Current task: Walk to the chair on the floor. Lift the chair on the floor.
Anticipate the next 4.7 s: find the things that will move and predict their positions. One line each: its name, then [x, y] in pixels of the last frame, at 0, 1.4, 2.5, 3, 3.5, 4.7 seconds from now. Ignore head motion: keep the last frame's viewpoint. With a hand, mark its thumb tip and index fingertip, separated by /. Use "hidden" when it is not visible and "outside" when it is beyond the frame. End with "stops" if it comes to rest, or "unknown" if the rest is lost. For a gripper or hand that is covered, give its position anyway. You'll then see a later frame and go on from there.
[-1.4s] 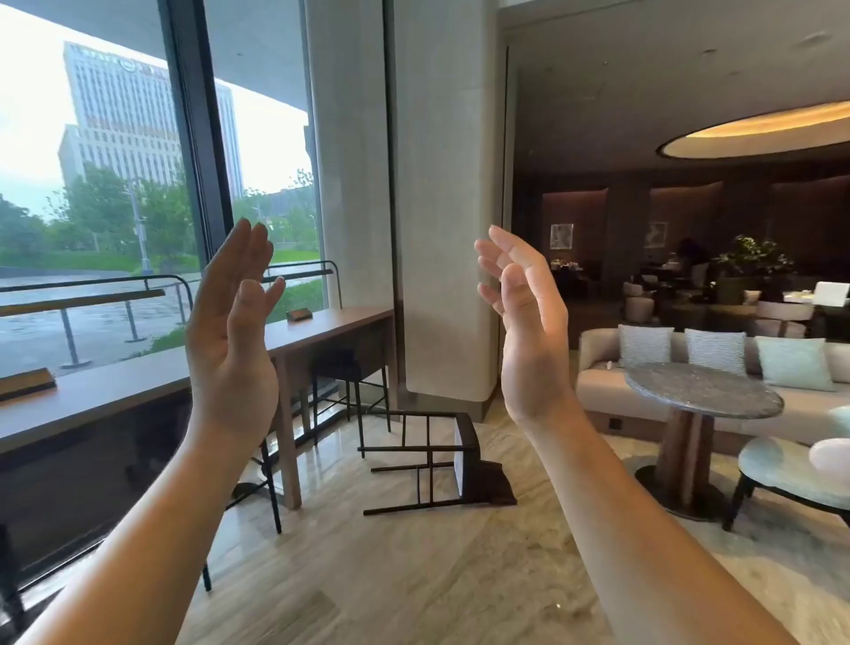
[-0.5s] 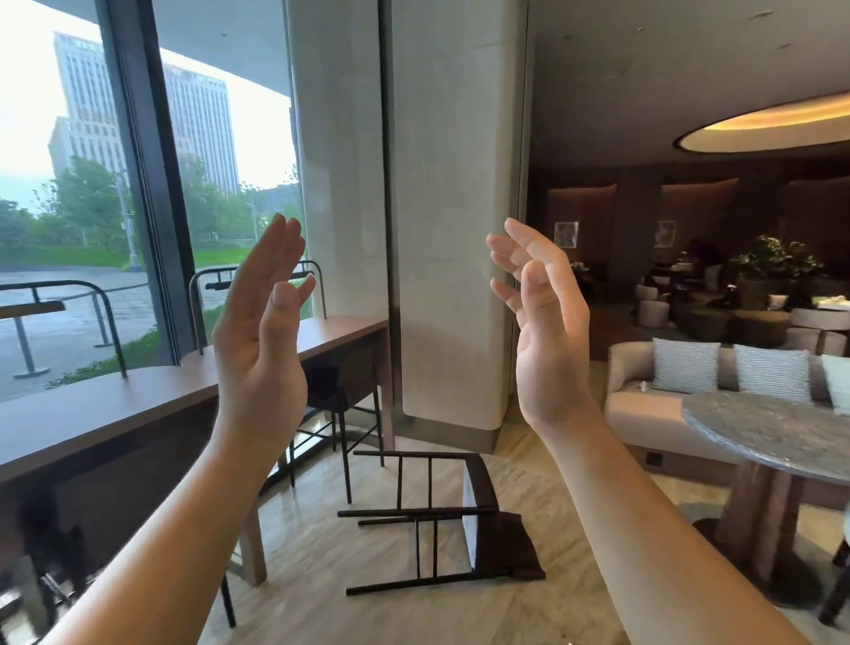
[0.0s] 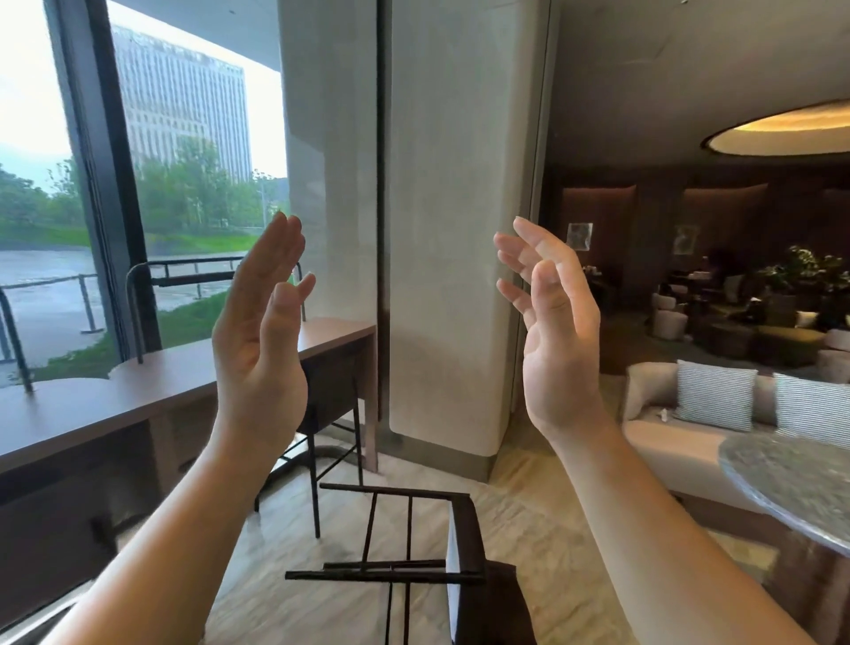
brown bar chair with black metal legs: [464, 575] [464, 575] [464, 575] [464, 575] [464, 575] [447, 596]
left hand: [289, 279]/[287, 221] [487, 312]/[475, 301] [505, 336]/[487, 336] [513, 355]/[498, 359] [503, 434]/[490, 440] [511, 618]/outside
right hand: [535, 258]/[513, 220] [545, 292]/[528, 288] [497, 327]/[483, 327] [500, 345]/[485, 347] [490, 413]/[478, 421] [500, 575]/[487, 562]

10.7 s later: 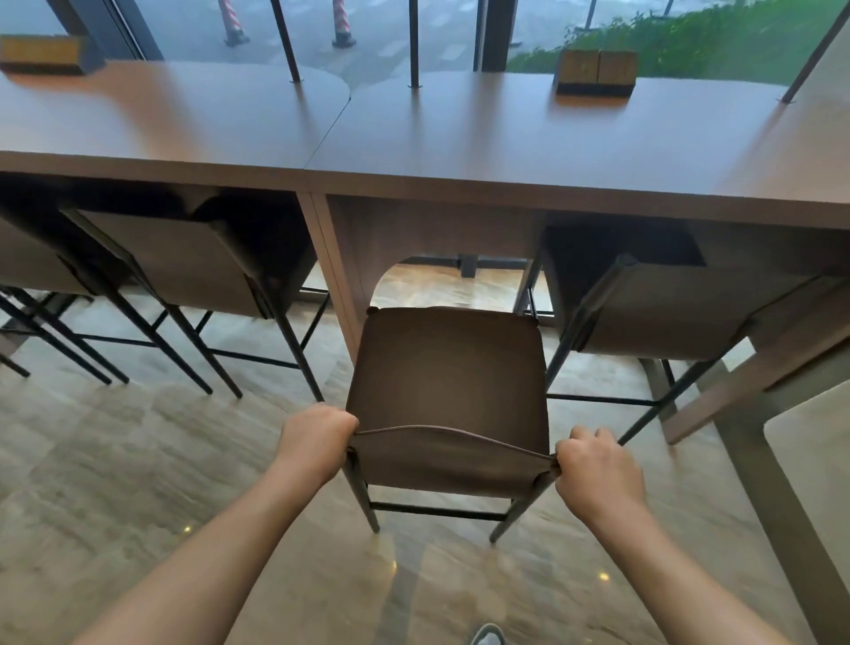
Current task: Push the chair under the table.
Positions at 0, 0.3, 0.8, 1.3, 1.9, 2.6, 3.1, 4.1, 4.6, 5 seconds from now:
brown bar chair with black metal legs: [449, 396] [446, 388] [436, 364] [444, 311] [448, 279] [432, 279] [436, 272] [439, 257] [446, 263] [452, 260]
left hand: [333, 437]/[345, 438] [386, 431]/[398, 428] [392, 392]/[401, 391] [411, 295]/[411, 298] [416, 261]/[418, 262] [414, 277]/[421, 275] [414, 283]/[420, 280] [408, 272]/[420, 270] [414, 280]/[421, 279] [422, 278]/[423, 277]
right hand: [569, 465]/[567, 467] [486, 446]/[492, 447] [487, 395]/[496, 406] [495, 317]/[502, 314] [495, 273]/[499, 274] [495, 299]/[501, 291] [498, 305]/[502, 297] [498, 293]/[499, 285] [497, 301]/[501, 290] [492, 289]/[499, 288]

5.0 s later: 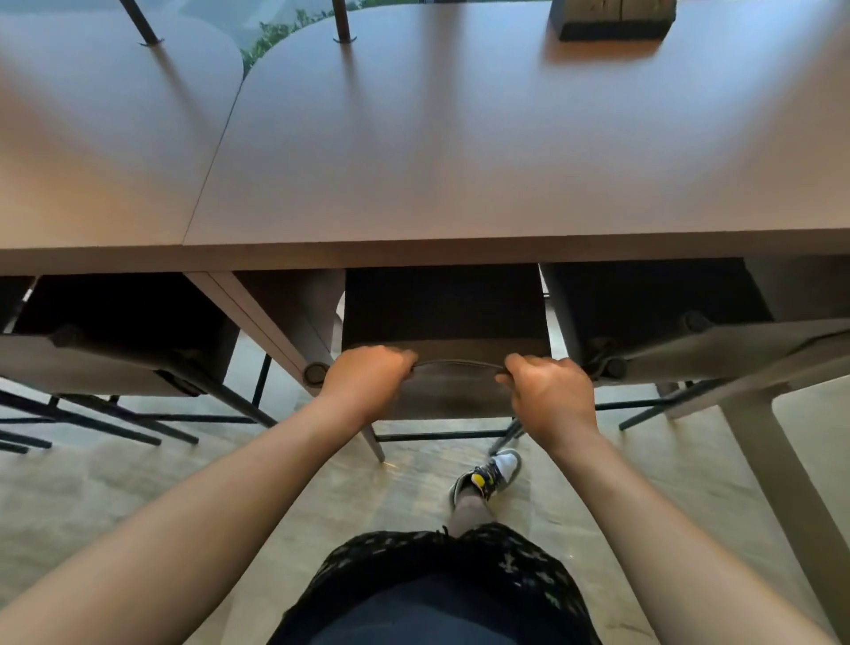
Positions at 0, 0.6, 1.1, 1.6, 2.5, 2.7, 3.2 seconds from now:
brown bar chair with black metal legs: [445, 340] [441, 335] [446, 330] [444, 329] [484, 331] [487, 331] [476, 336]
left hand: [405, 370]/[405, 368] [398, 359]/[401, 353] [412, 351]/[413, 349] [434, 357]/[423, 334] [467, 349]/[459, 330] [397, 359]/[396, 342] [340, 379]/[347, 362]
right hand: [508, 380]/[520, 384] [502, 358]/[510, 364] [511, 343]/[522, 351] [495, 346]/[509, 334] [599, 366]/[580, 354] [594, 364]/[577, 351] [578, 363]/[574, 356]

